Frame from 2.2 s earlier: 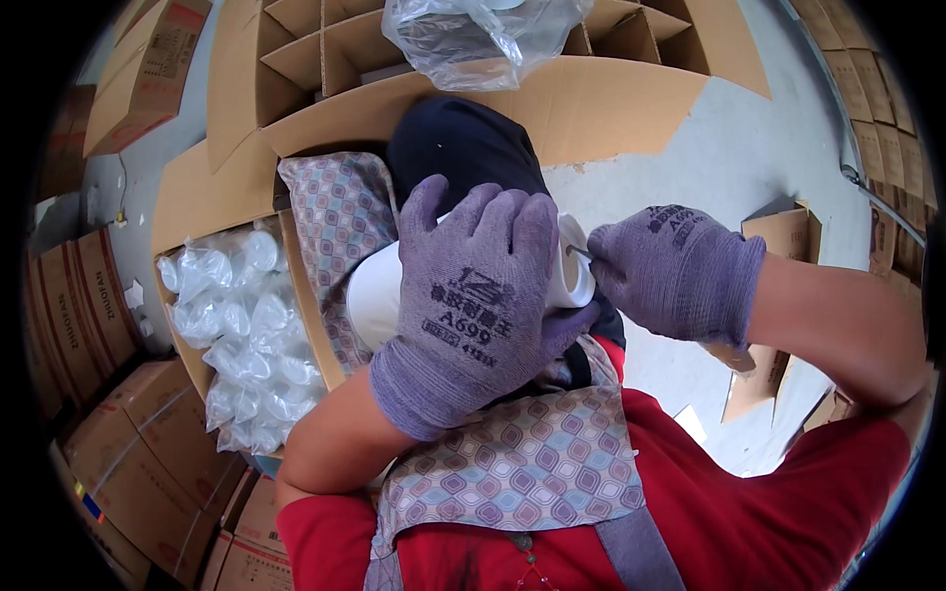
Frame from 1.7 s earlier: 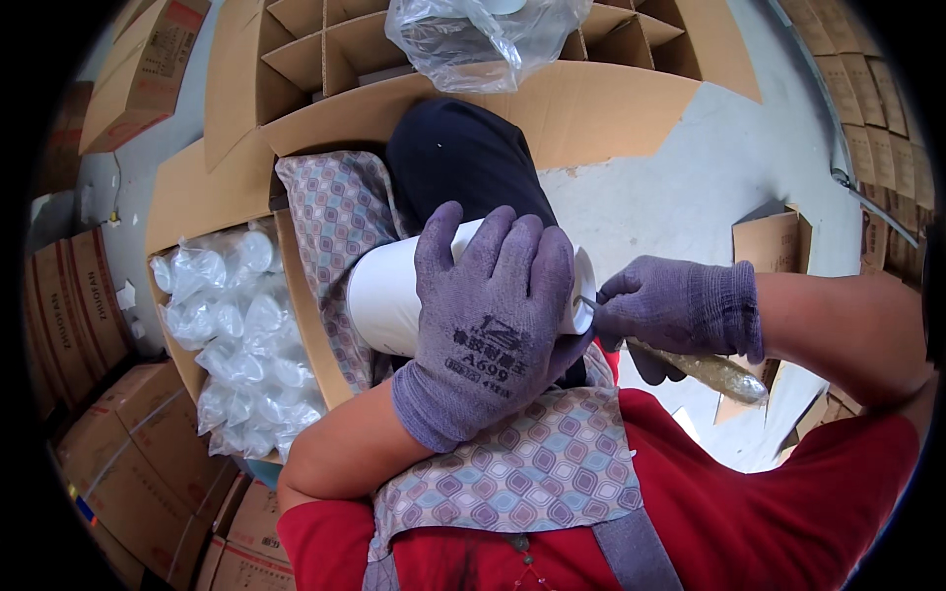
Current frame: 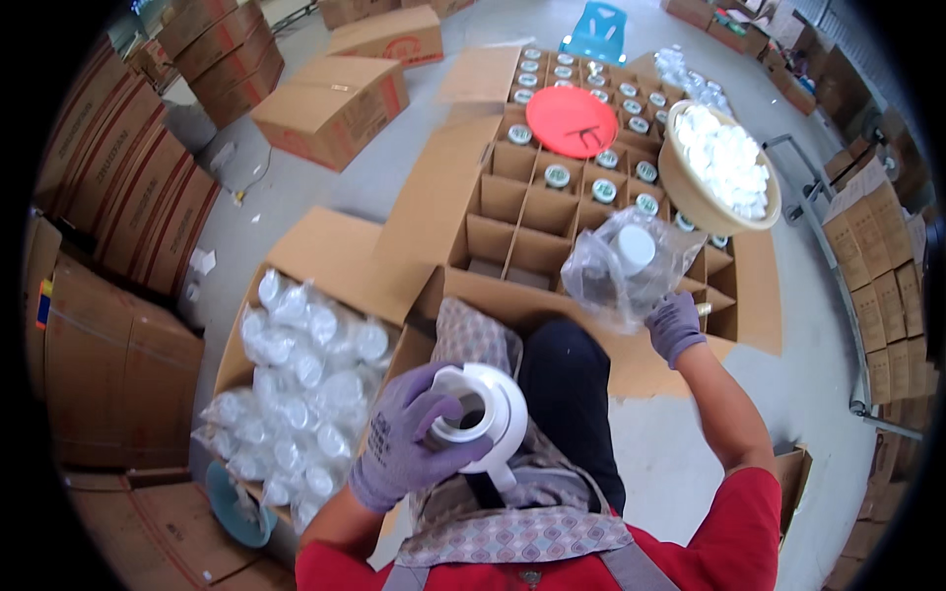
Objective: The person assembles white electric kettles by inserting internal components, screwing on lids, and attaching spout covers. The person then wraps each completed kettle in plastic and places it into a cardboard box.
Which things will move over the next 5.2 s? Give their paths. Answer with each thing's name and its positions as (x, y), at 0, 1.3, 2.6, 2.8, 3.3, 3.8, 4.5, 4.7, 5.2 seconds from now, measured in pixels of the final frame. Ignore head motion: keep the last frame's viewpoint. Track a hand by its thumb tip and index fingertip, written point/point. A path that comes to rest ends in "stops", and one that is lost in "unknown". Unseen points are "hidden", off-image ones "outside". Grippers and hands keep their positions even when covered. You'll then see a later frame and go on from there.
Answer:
white kettle body with handle: (480, 421) (506, 368) (523, 421) (523, 421) (523, 421) (523, 421) (523, 421) (523, 421) (548, 425)
round grey kettle base: hidden (590, 332) (621, 344) (604, 366) (560, 256) (564, 242) (553, 241) stops
silver glass liner: (556, 177) (556, 177) (556, 177) (556, 177) (557, 176) (565, 153) (650, 242) (671, 293) (687, 425)
small knife with yellowish handle: (701, 309) (579, 142) stops
left hand: (477, 444)/(455, 408) (416, 376)/(398, 337) (627, 362)/(636, 319) (593, 377)/(626, 387) (574, 261)/(585, 236) (591, 244)/(577, 186) (656, 305)/(601, 215) (627, 235)/(624, 197) (487, 475)/(508, 479)
right hand: (640, 321)/(644, 310) (580, 337)/(567, 304) (619, 423)/(663, 279) (651, 311)/(591, 312) (558, 184)/(555, 168) (570, 158)/(563, 130) (695, 278)/(637, 252) (706, 343)/(710, 260) (717, 445)/(711, 399)

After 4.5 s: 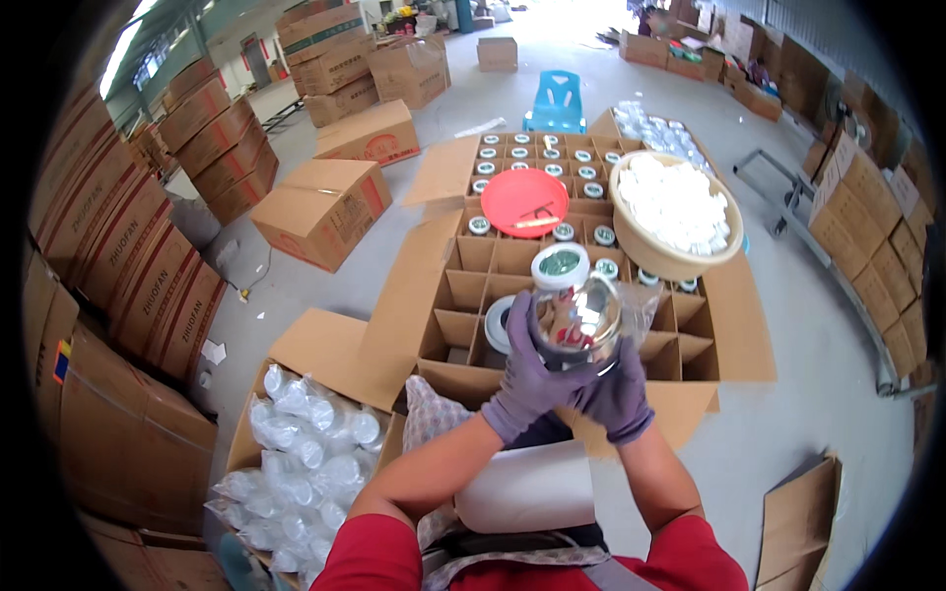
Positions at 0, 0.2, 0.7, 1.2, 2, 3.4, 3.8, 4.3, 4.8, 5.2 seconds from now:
white kettle body with handle: (520, 488) (520, 488) (520, 492) (539, 453) (583, 562) (480, 499) (485, 529) (514, 509) (500, 540) (514, 506)
round grey kettle base: (510, 324) (510, 324) (510, 324) (510, 324) (510, 324) (552, 332) (572, 449) (580, 506) (563, 545) (574, 484)
silver glass liner: (573, 313) (597, 358) (667, 476) (623, 509) (527, 560) hidden hidden hidden hidden hidden
left hand: (594, 370)/(523, 298) (537, 314)/(543, 277) (452, 535)/(469, 538) (497, 479)/(527, 476) (582, 552)/(544, 528) (490, 516)/(493, 482) (567, 458)/(570, 394) (498, 527)/(481, 508) (486, 504)/(499, 491) (482, 495)/(490, 473)
right hand: (634, 336)/(577, 322) (643, 398)/(650, 315) (702, 491)/(695, 447) (583, 475)/(586, 422) (622, 575)/(602, 550) (568, 364)/(573, 339) (536, 508)/(580, 375) (564, 540)/(585, 453) outside/(524, 529) (601, 494)/(590, 438)

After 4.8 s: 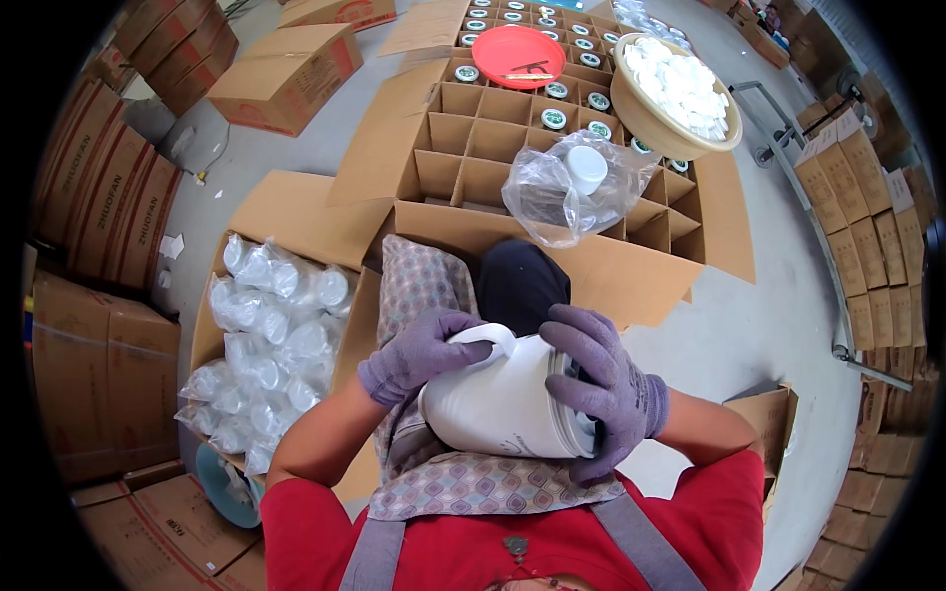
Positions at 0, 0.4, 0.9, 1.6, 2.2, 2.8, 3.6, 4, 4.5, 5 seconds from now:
white kettle body with handle: (503, 399) (511, 360) (496, 306) (521, 305) (510, 364) (477, 356) (481, 285) (473, 290) (479, 394) (476, 397)
round grey kettle base: (579, 402) (572, 339) (584, 300) (605, 288) (561, 333) (510, 313) (485, 260) (494, 267) (538, 387) (537, 384)
dark pronged wrench: (531, 66) (531, 66) (531, 66) (531, 66) (531, 66) (531, 66) (537, 80) (562, 77) (578, 365) (594, 365)
left hand: (482, 355)/(494, 341) (477, 345)/(483, 320) (492, 366)/(473, 353) (529, 375)/(510, 360) (494, 376)/(488, 356) (456, 356)/(448, 342) (412, 248)/(428, 248) (416, 260)/(437, 255) (463, 338)/(486, 322) (439, 376)/(448, 356)
right hand: (571, 471)/(547, 374) (609, 347)/(603, 277) (544, 354)/(558, 257) (568, 236)/(552, 212) (559, 375)/(537, 290) (504, 366)/(474, 283) (544, 68)/(541, 65) (557, 87)/(542, 75) (576, 373)/(545, 373) (588, 382)/(569, 367)

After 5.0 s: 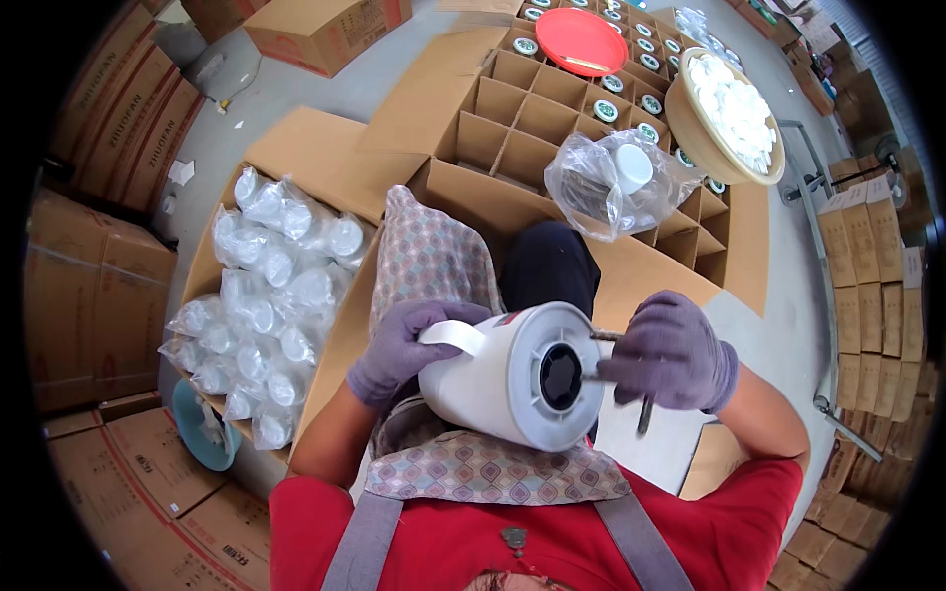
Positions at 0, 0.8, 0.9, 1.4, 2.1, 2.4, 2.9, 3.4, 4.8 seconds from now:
white kettle body with handle: (491, 378) (490, 353) (488, 353) (490, 251) (488, 220) (499, 207) (518, 203) (509, 229) (494, 268)
round grey kettle base: (556, 375) (549, 343) (547, 345) (485, 203) (454, 163) (458, 146) hidden hidden (405, 307)
dark pronged wrench: (628, 369) (564, 343) (562, 341) (596, 49) (583, 47) stops
small white stopper: hidden hidden hidden hidden (750, 139) (735, 128) (616, 257) (590, 277) hidden
white cup-shaped lid: (631, 167) (631, 167) (631, 167) (631, 167) (631, 167) (631, 167) (631, 167) (631, 167) (591, 215)
left hand: (460, 352)/(470, 332) (462, 349)/(463, 330) (461, 345)/(463, 326) (442, 263)/(452, 255) (457, 235)/(474, 243) (473, 241)/(472, 225) (479, 235)/(504, 218) (462, 275)/(496, 260) (473, 277)/(483, 255)
right hand: (618, 385)/(606, 368) (564, 358)/(551, 337) (565, 350)/(551, 330) (595, 50)/(596, 46) (736, 133)/(747, 137) (728, 127)/(745, 130) (598, 283)/(636, 237) (605, 305)/(603, 215) (598, 209)/(556, 183)

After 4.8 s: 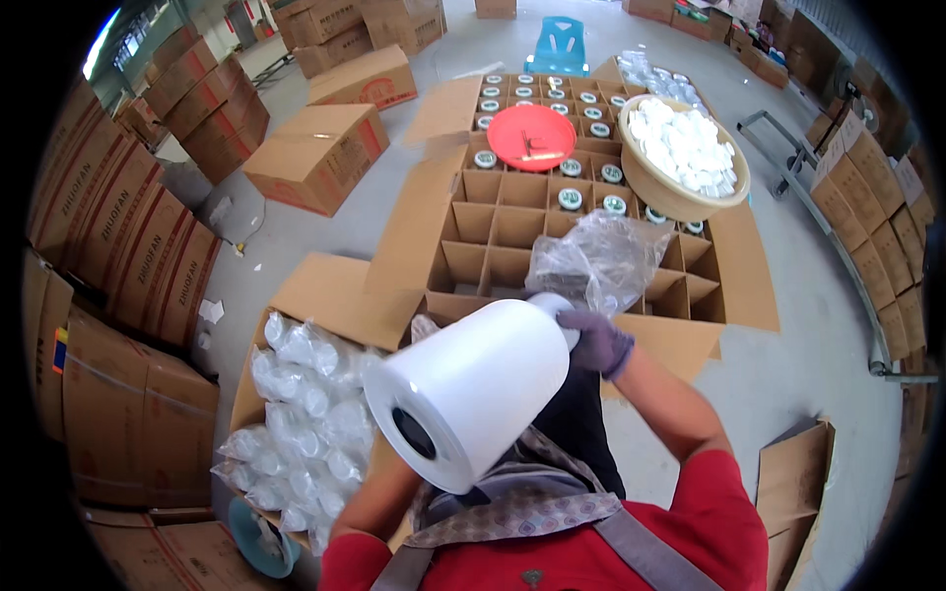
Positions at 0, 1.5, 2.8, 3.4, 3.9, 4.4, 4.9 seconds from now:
white kettle body with handle: (476, 387) (488, 430) (470, 408) (246, 390) (261, 412) (259, 413) (253, 414)
clear plastic bag: (597, 263) (467, 376) (473, 389) (242, 383) (257, 410) stops
white cup-shaped lid: (553, 318) hidden (432, 336) (230, 356) (257, 410) (267, 410) (272, 409)
left hand: (467, 396)/(471, 375) (448, 452)/(439, 428) (510, 484)/(487, 448) (365, 487)/(339, 489) stops
right hand: (554, 313)/(519, 297) (574, 440)/(570, 431) (493, 350)/(497, 351) (272, 386)/(268, 375) (261, 391)/(270, 383) (271, 422)/(255, 420) (323, 374)/(328, 370)

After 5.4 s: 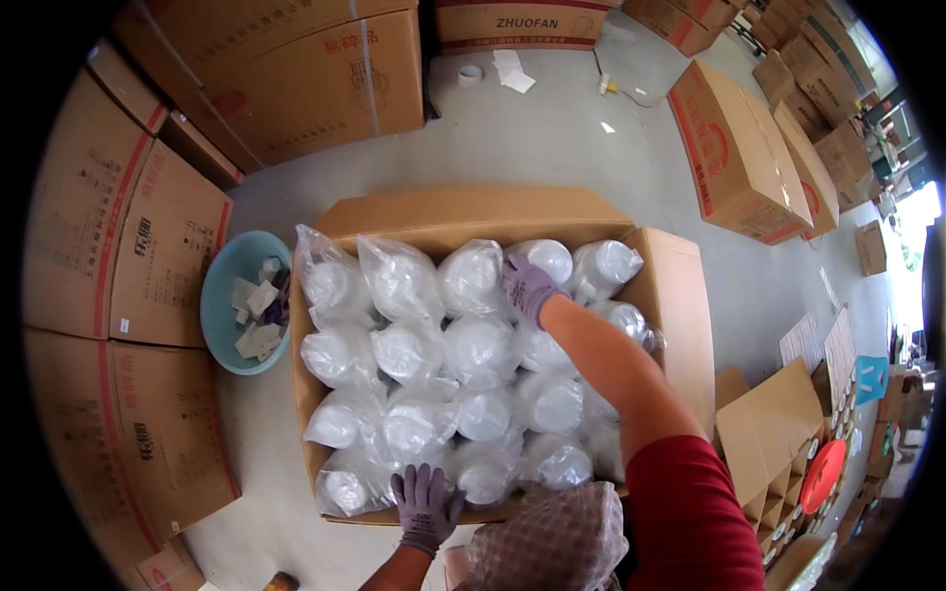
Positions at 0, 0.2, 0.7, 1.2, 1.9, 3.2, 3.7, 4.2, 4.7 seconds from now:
white kettle body with handle: (538, 272) (544, 268) (557, 265) (711, 370) outside outside outside outside outside
clear plastic bag: (540, 267) (546, 264) (560, 261) (704, 359) outside outside outside stops
white cup-shaped lid: (548, 262) (555, 256) (572, 251) (653, 426) outside outside outside stops
left hand: (460, 496)/(437, 471) (461, 493)/(438, 467) (463, 490)/(443, 466) (456, 479)/(430, 453) outside outside outside outside outside
right hand: (520, 297)/(516, 289) (526, 294)/(517, 280) (519, 279)/(510, 260) (735, 427)/(749, 399) outside outside outside outside unknown

